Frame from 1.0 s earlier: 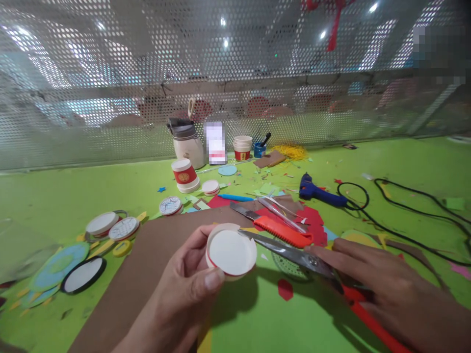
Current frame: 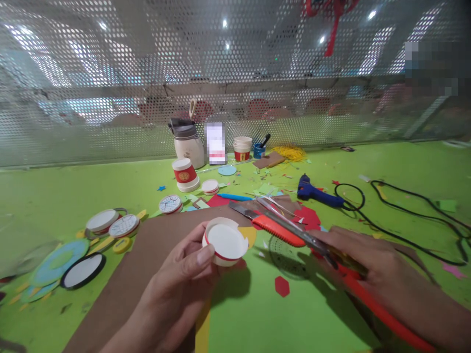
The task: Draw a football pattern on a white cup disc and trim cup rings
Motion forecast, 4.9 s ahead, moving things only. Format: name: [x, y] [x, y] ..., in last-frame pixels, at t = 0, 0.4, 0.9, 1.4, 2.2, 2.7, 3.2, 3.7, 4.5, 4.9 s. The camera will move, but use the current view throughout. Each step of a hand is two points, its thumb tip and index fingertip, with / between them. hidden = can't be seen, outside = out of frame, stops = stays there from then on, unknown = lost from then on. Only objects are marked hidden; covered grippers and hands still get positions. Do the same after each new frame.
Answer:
white paper cup base with red band and football pattern: [224, 242] [228, 239] [250, 264] [258, 273] [256, 268] [254, 265] [255, 267] [250, 262] [259, 271] [262, 275]
large scissors with red and yellow handles: [327, 255] [314, 242] [298, 243] [306, 241] stops
left hand: [220, 242]/[229, 229] [217, 235]/[226, 227] [253, 270]/[259, 246] [266, 285]/[268, 257] [254, 270]/[265, 259] [252, 268]/[255, 253] [256, 269]/[259, 255] [245, 260]/[249, 246] [276, 302]/[259, 246] [279, 309]/[261, 250]
right hand: [330, 257]/[304, 243] [327, 256]/[304, 236] [297, 264]/[285, 260] [269, 276]/[273, 278] [277, 271]/[275, 280] [276, 270]/[272, 277] [277, 269]/[274, 278] [307, 217]/[311, 234] [268, 282]/[275, 288] [269, 280]/[284, 289]

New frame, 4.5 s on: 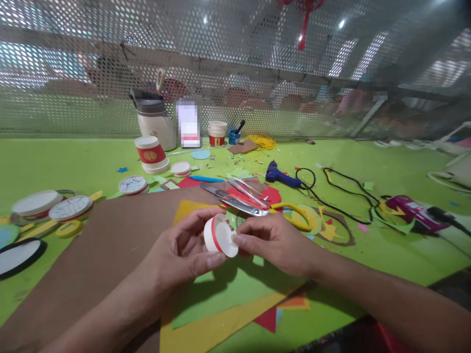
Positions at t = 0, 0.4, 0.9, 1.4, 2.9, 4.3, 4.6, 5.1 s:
white paper cup base with red band and football pattern: [221, 236] [223, 239] [215, 228] [221, 240] [217, 229] [229, 231] stops
left hand: [231, 254]/[222, 216] [233, 259]/[224, 219] [212, 222]/[224, 222] [218, 224]/[238, 254] [224, 231]/[216, 208] [230, 241]/[226, 227] stops
right hand: [228, 244]/[236, 252] [229, 244]/[242, 250] [245, 232]/[227, 210] [233, 262]/[233, 259] [249, 231]/[237, 232] [238, 230]/[227, 222] [241, 234]/[229, 221] [240, 225]/[228, 211]

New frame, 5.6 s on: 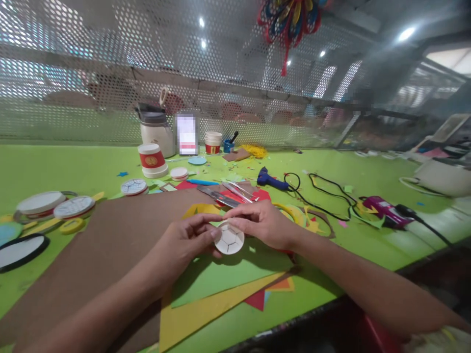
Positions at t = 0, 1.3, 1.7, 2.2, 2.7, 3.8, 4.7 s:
white paper cup base with red band and football pattern: [229, 237] [220, 237] [221, 232] [205, 227] [203, 232] [215, 246] [201, 215]
large scissors with red and yellow handles: [258, 211] [258, 211] [258, 211] [255, 214] [256, 213] [240, 209] [273, 216]
left hand: [227, 228]/[227, 220] [218, 221]/[228, 228] [217, 220]/[227, 224] [211, 207]/[215, 226] [205, 205]/[213, 237] [216, 211]/[233, 250] [217, 228]/[209, 193]
right hand: [227, 225]/[221, 224] [228, 229]/[217, 225] [236, 209]/[228, 213] [264, 226]/[259, 218] [270, 224]/[258, 214] [219, 232]/[228, 235] [268, 236]/[260, 223]

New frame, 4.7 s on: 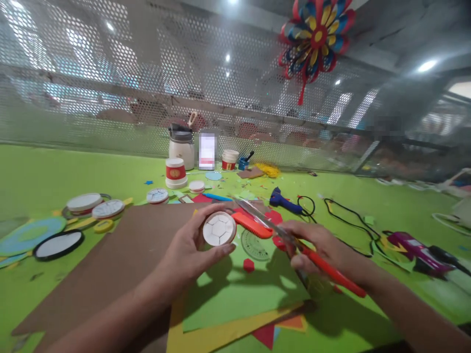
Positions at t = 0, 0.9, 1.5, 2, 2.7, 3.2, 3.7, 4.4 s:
large scissors with red and yellow handles: [289, 240] [294, 269] [294, 271] stops
left hand: [234, 245]/[227, 210] [228, 256]/[226, 207] [231, 260]/[227, 207] [229, 260]/[228, 208] [226, 260]/[227, 210] [226, 255]/[228, 209] [229, 253]/[230, 208] [223, 265]/[228, 213]
right hand: [284, 261]/[275, 245] [293, 319]/[276, 259] [297, 324]/[271, 270] [298, 325]/[272, 271] [297, 320]/[271, 273] [293, 313]/[270, 273] [286, 309]/[269, 274] [280, 294]/[270, 269]

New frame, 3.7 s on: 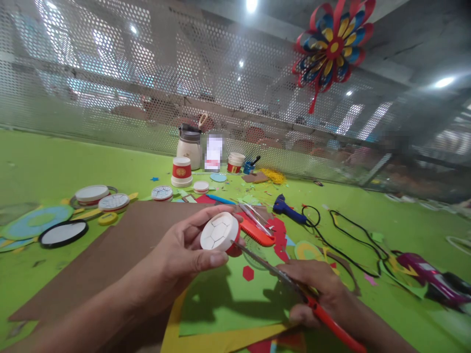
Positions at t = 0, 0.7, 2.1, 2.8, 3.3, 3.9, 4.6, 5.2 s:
large scissors with red and yellow handles: [296, 285] [296, 287] [299, 286] [301, 285] [305, 289] [309, 295] stops
left hand: [232, 258]/[235, 211] [225, 271]/[233, 217] [222, 258]/[232, 214] [218, 245]/[231, 204] [223, 265]/[233, 208] [219, 272]/[236, 215] stops
right hand: [286, 324]/[268, 284] [280, 306]/[270, 279] [285, 307]/[273, 278] [299, 324]/[268, 282] [306, 336]/[272, 292] [314, 349]/[274, 296] [316, 343]/[278, 298] [315, 348]/[279, 298]

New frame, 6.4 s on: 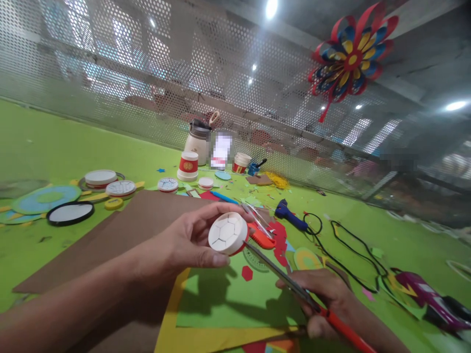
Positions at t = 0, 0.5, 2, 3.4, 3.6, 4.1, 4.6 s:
white paper cup base with red band and football pattern: [228, 234] [229, 235] [230, 218] [229, 228] stops
large scissors with red and yellow handles: [310, 300] [310, 300] [302, 270] [285, 288] stops
left hand: [226, 267]/[244, 216] [229, 266]/[243, 219] [220, 220]/[237, 208] [238, 245]/[234, 216] [237, 249]/[231, 220] [237, 250]/[234, 221] [238, 250]/[236, 221]
right hand: [310, 347]/[275, 294] [310, 349]/[275, 292] [294, 284]/[277, 263] [273, 322]/[268, 271] [273, 323]/[268, 274] [276, 322]/[269, 273] [274, 327]/[268, 274]

